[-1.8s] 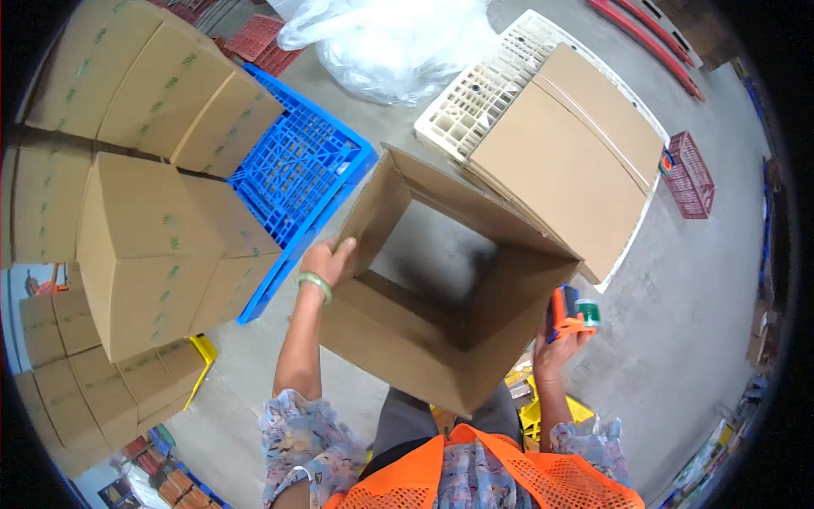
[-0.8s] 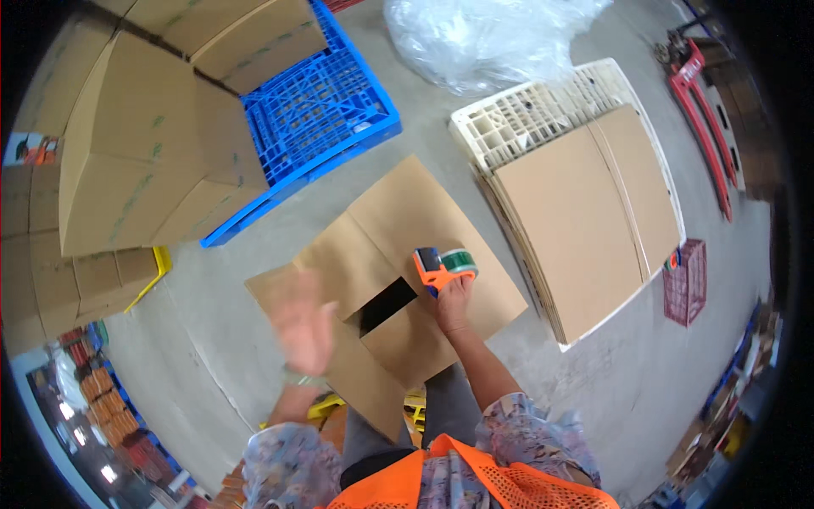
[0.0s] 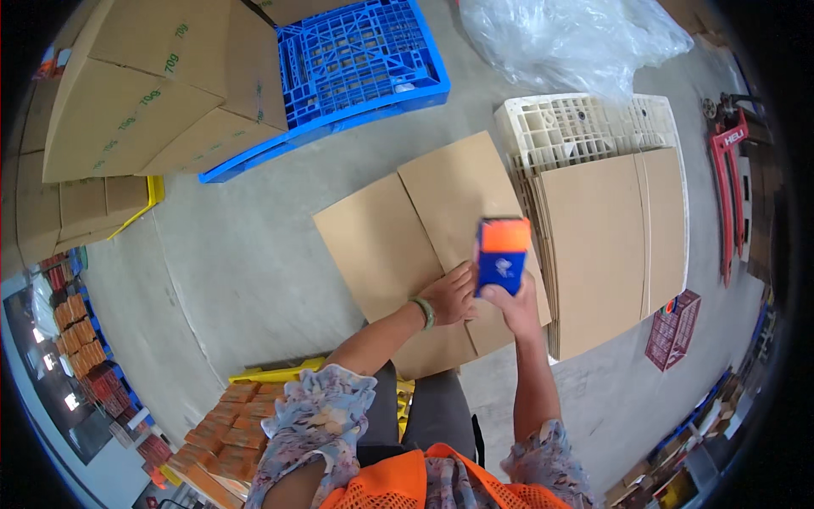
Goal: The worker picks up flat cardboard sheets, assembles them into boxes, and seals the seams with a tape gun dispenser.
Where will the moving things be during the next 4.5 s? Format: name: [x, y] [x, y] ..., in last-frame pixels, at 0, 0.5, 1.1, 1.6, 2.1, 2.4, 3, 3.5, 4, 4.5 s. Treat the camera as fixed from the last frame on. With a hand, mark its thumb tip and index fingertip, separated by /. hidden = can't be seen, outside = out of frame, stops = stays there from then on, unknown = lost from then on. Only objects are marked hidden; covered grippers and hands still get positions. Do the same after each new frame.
orange and blue tape dispenser: [501, 255] [460, 230] [473, 235] [583, 213] [565, 234] [445, 244] [446, 256] [443, 249] [457, 289] [456, 295]
brown cardboard box: [430, 255] [443, 260] [438, 265] [445, 267] [440, 264] [446, 265] [437, 253] stops
left hand: [474, 307]/[478, 276] [425, 270]/[429, 261] [439, 170]/[437, 163] [439, 162]/[434, 161] [438, 166]/[427, 166] [439, 169]/[428, 167] [429, 221]/[429, 226] [397, 149]/[396, 154] [376, 127]/[374, 132] [408, 179]/[404, 179]
right hand: [489, 285]/[488, 267] [451, 260]/[446, 247] [459, 269]/[460, 257] [555, 232]/[562, 225] [547, 243]/[550, 243] [447, 273]/[445, 261] [439, 288]/[438, 269] [441, 285]/[446, 274] [452, 318]/[461, 305] [452, 326]/[457, 307]

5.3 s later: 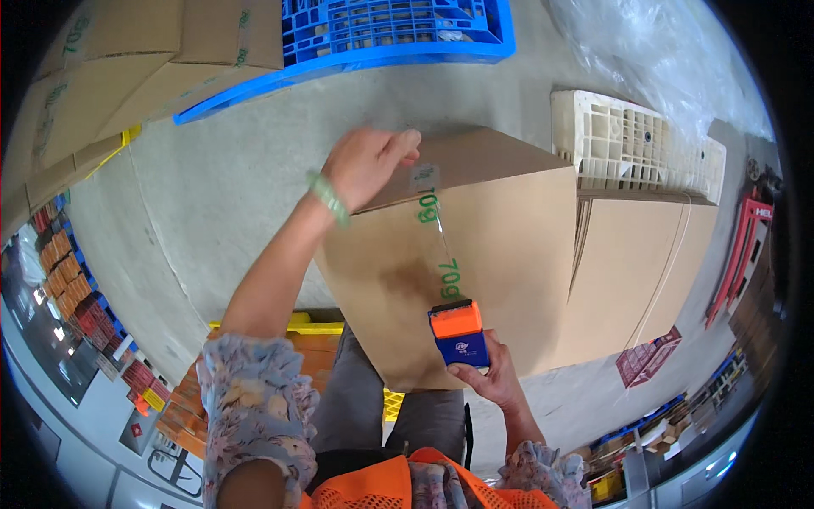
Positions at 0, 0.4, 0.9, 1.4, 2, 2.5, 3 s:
orange and blue tape dispenser: [459, 335] [453, 327] [455, 318] [466, 378] [454, 417] [455, 393] [450, 345]
brown cardboard box: [452, 258] [448, 264] [457, 273] [450, 272] [455, 279] [439, 273] [403, 227]
left hand: [415, 147]/[408, 162] [454, 161]/[436, 172] [454, 182]/[431, 145] [454, 163]/[428, 147] [431, 140]/[408, 130] [414, 120]/[392, 112] [424, 380]/[434, 377]
right hand: [451, 371]/[458, 342] [445, 364]/[454, 341] [447, 352]/[451, 338] [462, 407]/[465, 400] [449, 437]/[452, 417] [449, 410]/[451, 400] [424, 337]/[428, 331]

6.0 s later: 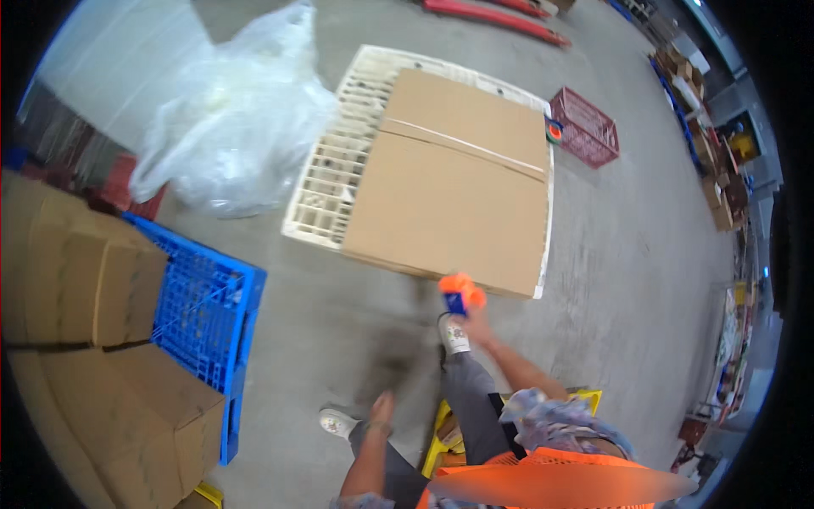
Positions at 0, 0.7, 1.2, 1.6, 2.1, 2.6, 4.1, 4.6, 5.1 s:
orange and blue tape dispenser: [460, 294] [484, 273] [597, 257] [476, 326] [401, 347] [444, 285] [346, 263] [359, 353] [341, 355]
brown cardboard box: [452, 178] [470, 178] [482, 216] [382, 353] [312, 383] [301, 446] [361, 409] [368, 435] [356, 414]
left hand: [389, 397]/[391, 394] [437, 279]/[435, 297] [418, 328]/[422, 320] [393, 454]/[405, 455] [408, 438]/[405, 424] [270, 479]/[234, 469] [409, 401]/[355, 375] [374, 502]/outside [359, 385]/[322, 395]
right hand: [453, 322]/[461, 309] [481, 295]/[486, 279] [577, 265]/[577, 263] [439, 376]/[445, 351] [390, 391]/[394, 366] [435, 331]/[445, 309] [351, 322]/[355, 291] [372, 372]/[359, 365] [360, 379]/[347, 361]

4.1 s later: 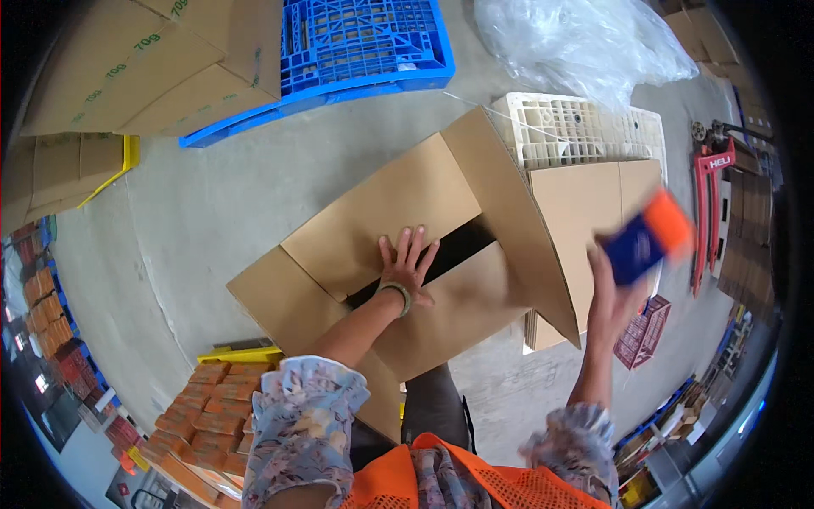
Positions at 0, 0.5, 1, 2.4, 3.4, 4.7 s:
orange and blue tape dispenser: [646, 238] [464, 234] [482, 226] [507, 177] [416, 266] [417, 282]
brown cardboard box: [407, 267] [375, 284] [409, 258] [418, 271] [419, 262] [419, 262]
left hand: [431, 306]/[434, 240] [323, 357]/[279, 334] [432, 251]/[403, 219] [406, 190]/[392, 174] [377, 236]/[381, 235] [328, 174]/[321, 178]
right hand: [592, 253]/[601, 239] [445, 254]/[454, 241] [463, 257]/[474, 234] [513, 190]/[524, 185] [409, 305]/[405, 281] [423, 316]/[420, 291]

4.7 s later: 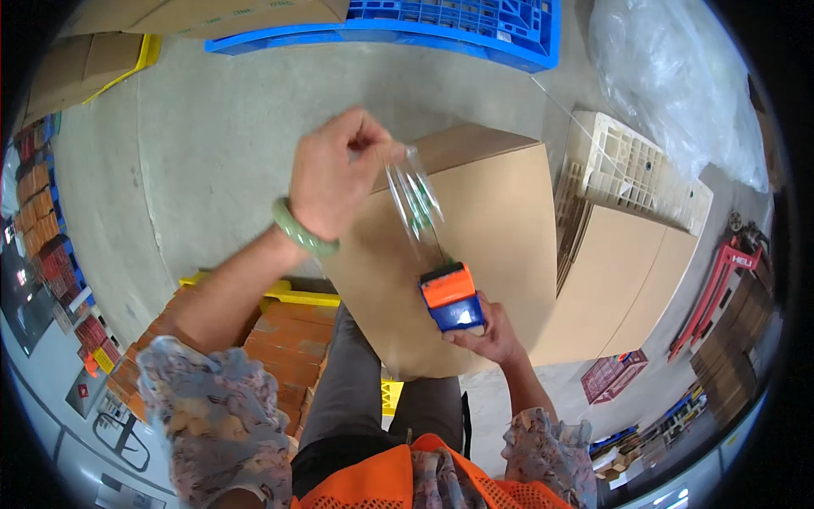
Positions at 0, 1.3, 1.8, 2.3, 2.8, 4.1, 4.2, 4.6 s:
orange and blue tape dispenser: [452, 298] [463, 331] [445, 325] [431, 307] [454, 406] [448, 336] stops
brown cardboard box: [443, 255] [443, 255] [433, 246] [460, 263] [467, 280] [442, 263] [440, 263] [425, 244]
left hand: [395, 149]/[383, 150] [406, 148]/[395, 147] [420, 148]/[406, 153] [439, 198]/[446, 135] [416, 173]/[430, 117] [413, 328]/[439, 291] [408, 325]/[441, 291] [408, 396]/[431, 387]
right hand: [448, 339]/[451, 307] [454, 365]/[456, 336] [441, 361]/[445, 324] [431, 348]/[441, 334] [450, 426]/[459, 407] [425, 338]/[434, 337] stops

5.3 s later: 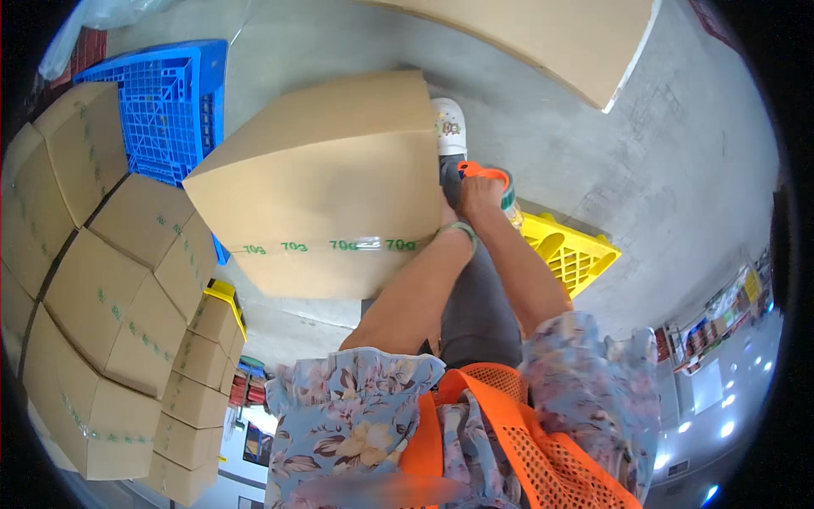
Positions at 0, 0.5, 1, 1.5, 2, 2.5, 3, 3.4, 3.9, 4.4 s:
orange and blue tape dispenser: [483, 183] [517, 208] [503, 207] hidden hidden hidden [51, 340] [300, 80] [220, 34] hidden
brown cardboard box: [324, 191] [323, 189] [347, 180] hidden outside [88, 449] hidden hidden hidden hidden
left hand: [463, 250]/[462, 222] [502, 228]/[503, 200] [251, 206]/[270, 202] outside outside [152, 484]/[159, 487] unknown
right hand: [464, 203]/[471, 198] [508, 220]/[504, 225] [487, 230]/[489, 207] outside unknown

